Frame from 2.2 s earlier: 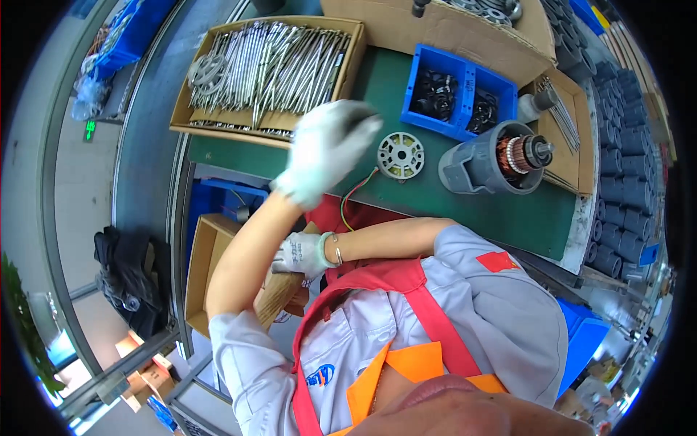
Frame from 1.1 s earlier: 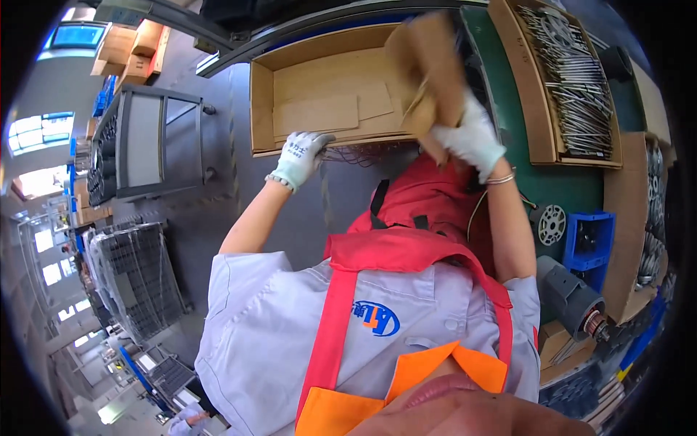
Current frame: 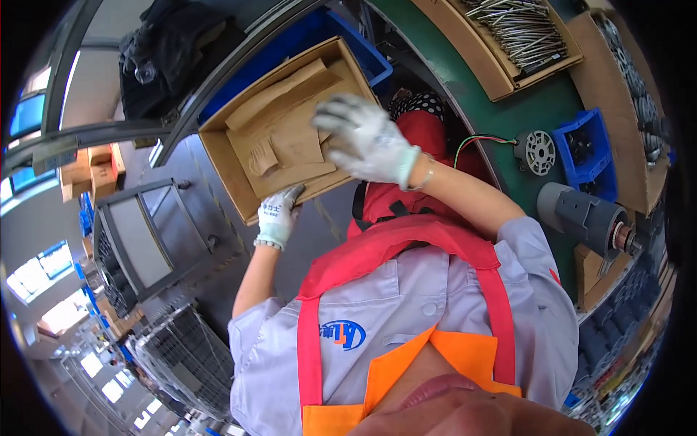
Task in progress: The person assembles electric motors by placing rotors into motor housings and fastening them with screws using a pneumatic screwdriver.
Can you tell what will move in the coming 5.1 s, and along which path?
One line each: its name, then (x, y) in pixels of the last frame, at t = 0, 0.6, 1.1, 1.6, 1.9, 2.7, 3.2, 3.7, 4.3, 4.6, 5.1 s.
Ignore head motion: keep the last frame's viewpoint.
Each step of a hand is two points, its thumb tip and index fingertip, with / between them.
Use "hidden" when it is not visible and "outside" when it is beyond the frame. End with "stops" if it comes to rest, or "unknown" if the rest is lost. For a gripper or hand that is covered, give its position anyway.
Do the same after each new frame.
shallow open cardboard box: (289, 129) (251, 193) (234, 261) (267, 174) (304, 108) (322, 108) (369, 83) (337, 76) (444, 79) stops
grey motor end cap with wires: (538, 153) (538, 153) (538, 153) (538, 153) (538, 153) (538, 153) (538, 153) (538, 153) (538, 153) (541, 151) (592, 264)
left hand: (298, 208)/(299, 187) (276, 264)/(273, 246) (272, 275)/(261, 273) (289, 239)/(284, 224) (318, 169)/(312, 150) (323, 207)/(316, 178) (338, 162)/(334, 144) (333, 139)/(326, 123) (529, 165)/(545, 125) (542, 178)/(566, 134) (578, 302)/(634, 249)
right hand: (336, 152)/(320, 119) (358, 185)/(362, 143) (399, 185)/(396, 159) (412, 195)/(410, 165) (443, 214)/(439, 184) (492, 238)/(489, 207) (522, 241)/(522, 214) (604, 292)/(607, 276) (622, 279)/(628, 265) (599, 301)/(611, 287) (578, 297)/(622, 295)

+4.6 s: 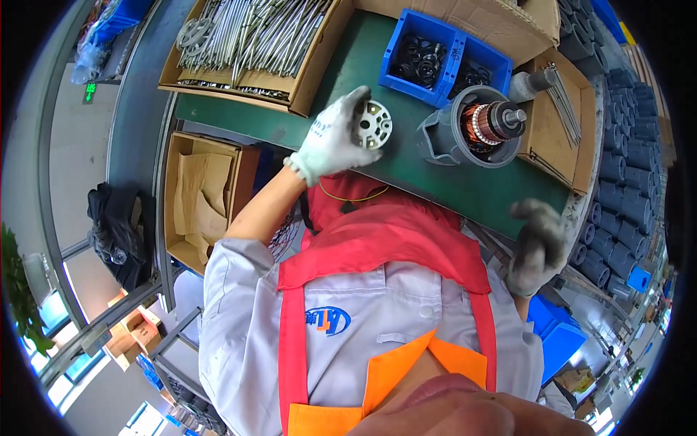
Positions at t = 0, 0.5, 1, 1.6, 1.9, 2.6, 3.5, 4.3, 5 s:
grey motor end cap with wires: (371, 124) (469, 223) (576, 232) (565, 221) (579, 216) (586, 164) (545, 99) (515, 126) (519, 104)
left hand: (376, 157)/(368, 91) (458, 284)/(490, 174) (524, 293)/(587, 246) (554, 242)/(583, 227) (567, 231)/(583, 219) (508, 142)/(526, 90) (466, 139)/outside (438, 77)/(441, 20) (274, 9)/(262, 15)
right hand: (530, 239)/(537, 214) (451, 280)/(514, 255) (571, 280)/(601, 220) (597, 274)/(574, 171) (577, 266)/(593, 181) (585, 208)/(606, 133) (544, 158)/(573, 46) (497, 180)/(537, 76) (573, 178)/(586, 82)

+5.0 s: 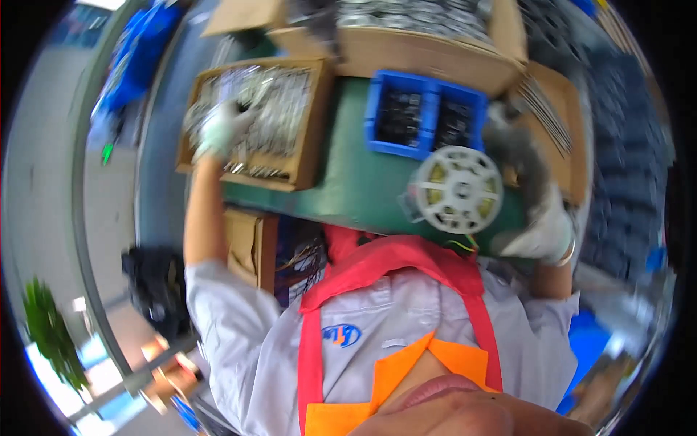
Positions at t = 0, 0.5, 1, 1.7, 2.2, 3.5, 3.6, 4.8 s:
grey motor end cap with wires: (458, 190) (458, 190) (458, 190) (447, 182) (450, 182) (451, 195) (444, 185) (443, 183)
long steel screw: hidden (352, 93) (416, 65) (445, 147) (444, 147) hidden hidden hidden
long steel screw: hidden hidden (580, 138) (520, 230) (469, 225) (454, 226) stops
left hand: (250, 113)/(243, 116) (359, 108)/(359, 76) (424, 88)/(437, 55) (445, 178)/(451, 129) (436, 194)/(439, 132) (434, 208)/(442, 133) (434, 198)/(425, 122) (410, 201)/(438, 125)
right hand: (506, 237)/(523, 126) (530, 113)/(532, 109) (587, 131)/(584, 123) (505, 238)/(507, 203) (459, 232)/(447, 203) (459, 150)/(438, 118) (460, 154)/(438, 126) (453, 177)/(453, 143)

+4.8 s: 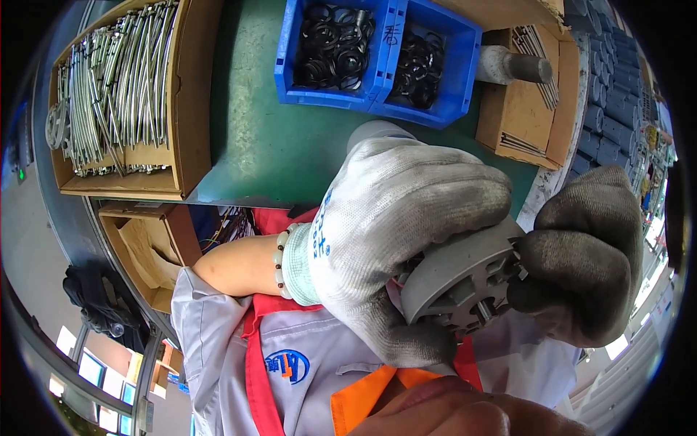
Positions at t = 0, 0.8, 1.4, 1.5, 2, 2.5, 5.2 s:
grey motor end cap with wires: (466, 286) (464, 288) (464, 288) (465, 292) (466, 276) (475, 313) (468, 273)
left hand: (415, 373)/(504, 185) (399, 372)/(501, 190) (410, 373)/(504, 196) (414, 379)/(510, 200) (416, 361)/(503, 184) (440, 327)/(503, 258) (426, 272)/(478, 214)
right hand: (495, 313)/(524, 254) (499, 319)/(533, 256) (500, 328)/(537, 254) (498, 336)/(539, 256) (503, 319)/(538, 239) unknown

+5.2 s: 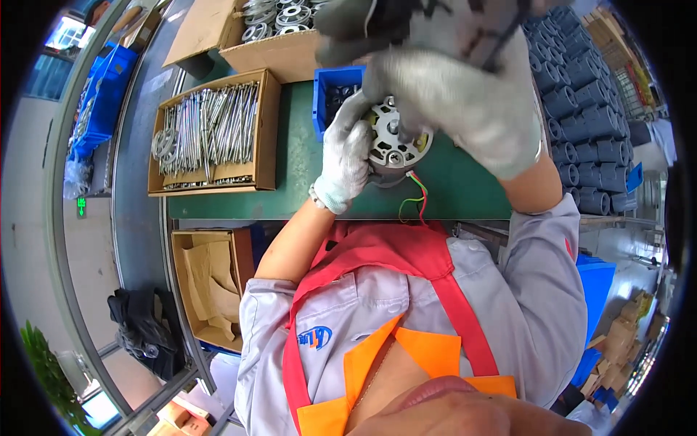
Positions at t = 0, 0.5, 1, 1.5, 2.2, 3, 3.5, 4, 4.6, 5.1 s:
grey motor end cap with wires: (396, 133) (398, 130) (399, 126) (399, 122) (410, 129) (152, 284) (121, 230) (116, 219) hidden hidden
grey motor housing with rotor inside: (387, 174) (384, 189) (415, 167) (488, 126) (396, 181) (168, 314) (113, 246) (112, 240) (112, 240) (123, 211)
pneumatic screwdriver: (436, 38) (377, 69) outside outside (167, 34) (68, 185) stops
left hand: (363, 126)/(371, 96) (368, 129)/(371, 114) (369, 117)/(368, 80) (366, 116)/(339, 77) (419, 187)/(386, 109) (177, 287)/(164, 260) (132, 237)/(116, 237) (132, 208)/(141, 204) (62, 229)/(68, 214) (116, 198)/(117, 200)
right hand: (364, 71)/outside (328, 166)/(318, 94) outside (378, 12)/outside (429, 154)/(408, 138) (306, 261)/(285, 232) (302, 195)/(299, 184) (270, 204)/(264, 193) (327, 212)/(315, 197) (415, 44)/(412, 29)

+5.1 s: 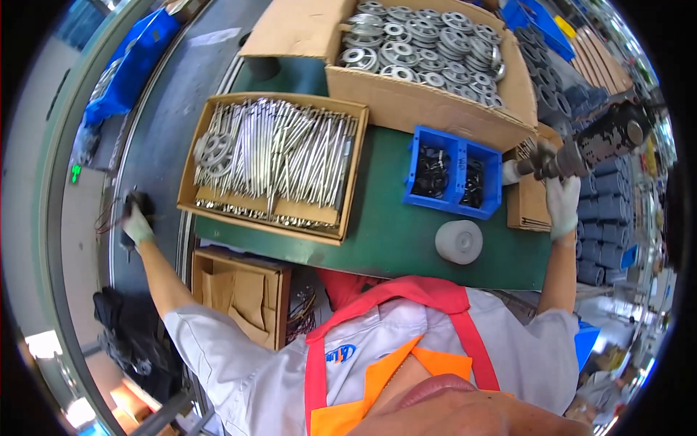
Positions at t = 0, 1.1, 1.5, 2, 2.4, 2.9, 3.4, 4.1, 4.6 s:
grey motor housing with rotor inside: (135, 215) (212, 220) stops
round silver bearing cover: hidden (471, 220) (471, 223) (471, 223) (471, 223) (471, 223) (468, 241) (464, 239) (462, 250)
red rotor with copper windings: hidden hidden (599, 338) (538, 374) (541, 357) (592, 345) (548, 263) (536, 274) (507, 258)
small black spring washer: hidden hidden hidden hidden (463, 174) (464, 232) (461, 238) (461, 238) hidden
left hand: (132, 200)/(130, 200) (452, 194)/(452, 180) (448, 173)/(444, 159) (461, 162)/(452, 152) (484, 191)/(479, 178) (474, 243)/(484, 235) (474, 264)/(478, 222) (475, 262)/(466, 225) (475, 266)/(466, 227)
right hand: (539, 163)/(538, 147) (498, 233)/(496, 224) (571, 271)/(578, 259) (546, 365)/(546, 369) (542, 351)/(543, 362) (600, 344)/(600, 330) (531, 266)/(551, 243) (532, 278)/(543, 260) (482, 248)/(489, 231)

